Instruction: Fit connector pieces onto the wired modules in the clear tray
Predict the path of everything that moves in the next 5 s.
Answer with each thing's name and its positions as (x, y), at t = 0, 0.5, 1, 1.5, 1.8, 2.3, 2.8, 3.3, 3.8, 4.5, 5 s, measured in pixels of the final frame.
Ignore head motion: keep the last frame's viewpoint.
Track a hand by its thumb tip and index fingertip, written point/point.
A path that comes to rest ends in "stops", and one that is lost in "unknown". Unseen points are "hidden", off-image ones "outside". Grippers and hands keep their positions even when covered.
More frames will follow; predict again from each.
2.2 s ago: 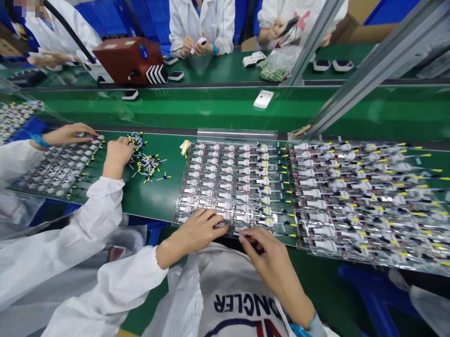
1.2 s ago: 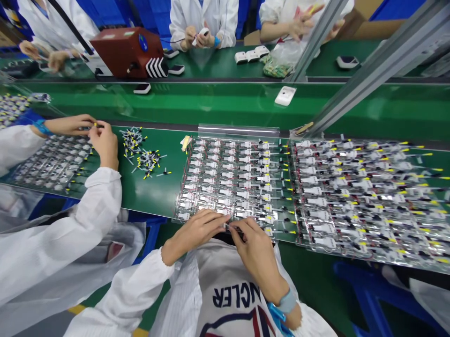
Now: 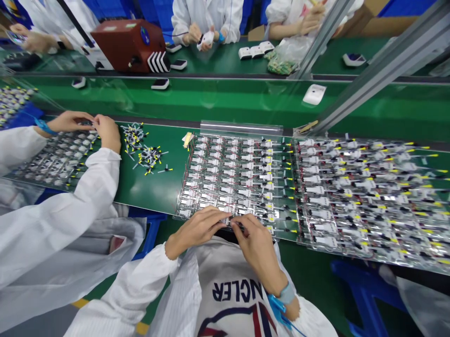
yellow-tipped connector piece: (166, 169) (166, 169) (166, 169) (167, 170) (210, 192) (259, 217) (247, 217) (245, 216) (243, 215) (239, 214) (234, 213)
left hand: (225, 225)/(234, 216) (226, 225)/(234, 218) (192, 194)/(195, 184) (166, 174)/(166, 175) (203, 193)/(204, 194) (218, 211)/(232, 211) (220, 213)/(224, 212) (222, 213)/(226, 212) (223, 215)/(226, 214) (222, 213)/(223, 214) (225, 217)/(228, 210)
right hand: (235, 221)/(229, 223) (234, 221)/(229, 224) (235, 231)/(234, 224) (249, 223)/(245, 219) (244, 222)/(241, 204) (253, 217)/(247, 214) (243, 216)/(241, 219) (244, 215)/(240, 217) (244, 216)/(238, 218) (239, 215)/(234, 217) (234, 211)/(230, 214)

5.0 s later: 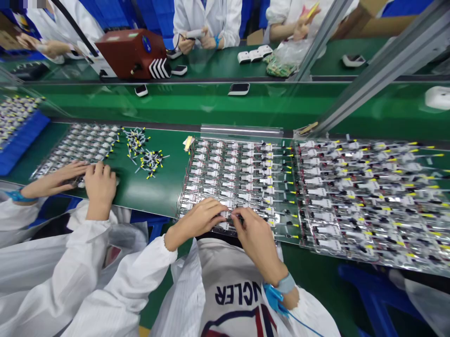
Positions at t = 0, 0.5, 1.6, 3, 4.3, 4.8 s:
yellow-tipped connector piece: (236, 216) (235, 216) (235, 216) (245, 221) hidden hidden
yellow-tipped connector piece: hidden hidden hidden hidden (235, 209) (256, 210)
left hand: (227, 220)/(230, 213) (227, 219)/(229, 212) (228, 219)/(229, 213) (180, 182)/(188, 175) (225, 205)/(230, 202) (218, 203)/(226, 209)
right hand: (235, 214)/(231, 217) (236, 214)/(231, 217) (233, 214)/(230, 216) (241, 218)/(241, 216) (245, 214)/(238, 212) (255, 211)/(248, 207)

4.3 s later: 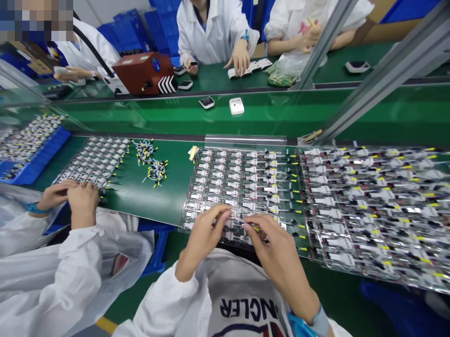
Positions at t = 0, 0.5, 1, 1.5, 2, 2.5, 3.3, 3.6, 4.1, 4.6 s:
yellow-tipped connector piece: (239, 218) (261, 219) (250, 217) (242, 213) (240, 211) (240, 212) (240, 213) (239, 214) (245, 215) (245, 215)
left hand: (229, 214)/(234, 211) (223, 212)/(230, 218) (234, 217)/(235, 211) (235, 218)/(235, 210) (235, 217)/(236, 210) (234, 217)/(235, 210) (234, 217)/(236, 211) (234, 220)/(237, 212) (149, 174)/(154, 178) (171, 173)/(173, 173)
right hand: (248, 224)/(242, 222) (259, 221)/(252, 216) (250, 218)/(244, 215) (240, 213)/(237, 214) (240, 211)/(236, 211) (240, 212)/(235, 213) (238, 212)/(235, 215) (238, 214)/(235, 214) (243, 214)/(242, 213) (244, 213)/(243, 211)

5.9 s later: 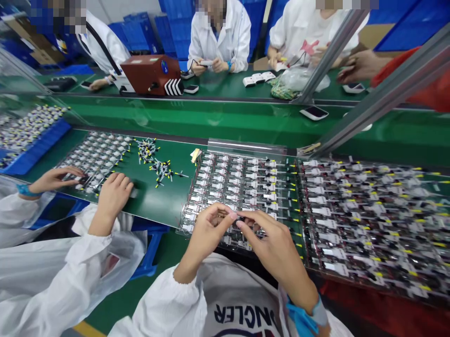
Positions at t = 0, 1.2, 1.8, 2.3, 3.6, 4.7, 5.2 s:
yellow-tipped connector piece: (237, 216) (241, 214) (252, 211) (249, 211) (241, 207) stops
left hand: (237, 213)/(234, 215) (228, 207)/(231, 209) (233, 211)/(238, 207) stops
right hand: (240, 221)/(235, 217) (240, 218)/(234, 219) (255, 215)/(249, 213) (250, 212)/(246, 212) (240, 208)/(238, 210) stops

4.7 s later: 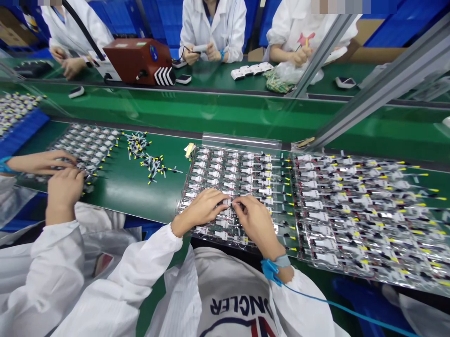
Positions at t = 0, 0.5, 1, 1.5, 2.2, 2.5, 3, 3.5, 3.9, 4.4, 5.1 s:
yellow-tipped connector piece: (236, 202) (236, 203) (236, 203) (235, 204) (244, 207) stops
yellow-tipped connector piece: hidden hidden hidden hidden (160, 165) (207, 183) (243, 197) (258, 202) (247, 194) (243, 193) (237, 191)
left hand: (229, 206)/(231, 200) (230, 207)/(231, 201) (230, 206)/(230, 201) (229, 207)/(231, 201) (173, 173)/(176, 171) (208, 182)/(207, 180) (245, 201)/(243, 196) (220, 192)/(232, 194) (223, 194)/(232, 196) (229, 196)/(231, 194) (229, 194)/(233, 189)
right hand: (235, 203)/(232, 205) (235, 203)/(232, 205) (234, 202)/(232, 206) (235, 205)/(232, 204) (246, 207)/(243, 207) (239, 206)/(237, 199) (243, 199)/(241, 193) (251, 200)/(250, 200) (247, 195)/(242, 194) (242, 193)/(239, 194) (238, 192)/(233, 192)

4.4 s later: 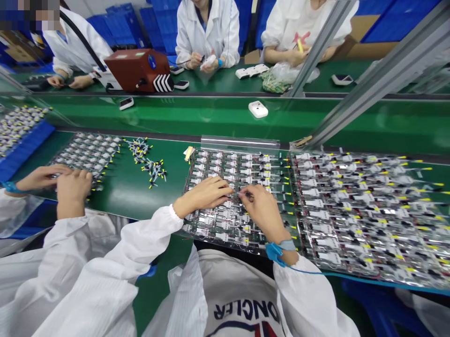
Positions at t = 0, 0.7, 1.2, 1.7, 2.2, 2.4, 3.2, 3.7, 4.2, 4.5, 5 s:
yellow-tipped connector piece: hidden hidden hidden hidden hidden hidden hidden (180, 171) (210, 184) (237, 195) (256, 197)
left hand: (228, 198)/(231, 195) (228, 196)/(233, 191) (229, 197)/(232, 192) (228, 196)/(231, 192) (228, 196)/(231, 192) (227, 198)/(233, 192) (164, 173)/(167, 172) (179, 173)/(176, 166) (209, 184)/(209, 184) (237, 197)/(236, 197) (218, 184)/(230, 188)
right hand: (241, 194)/(239, 195) (237, 193)/(233, 194) (237, 194)/(233, 196) (236, 194)/(233, 196) (236, 195)/(232, 197) (239, 196)/(234, 194) (247, 200)/(244, 197) (248, 200)/(245, 197) (236, 202)/(231, 195) (236, 201)/(237, 202) (248, 196)/(250, 196)

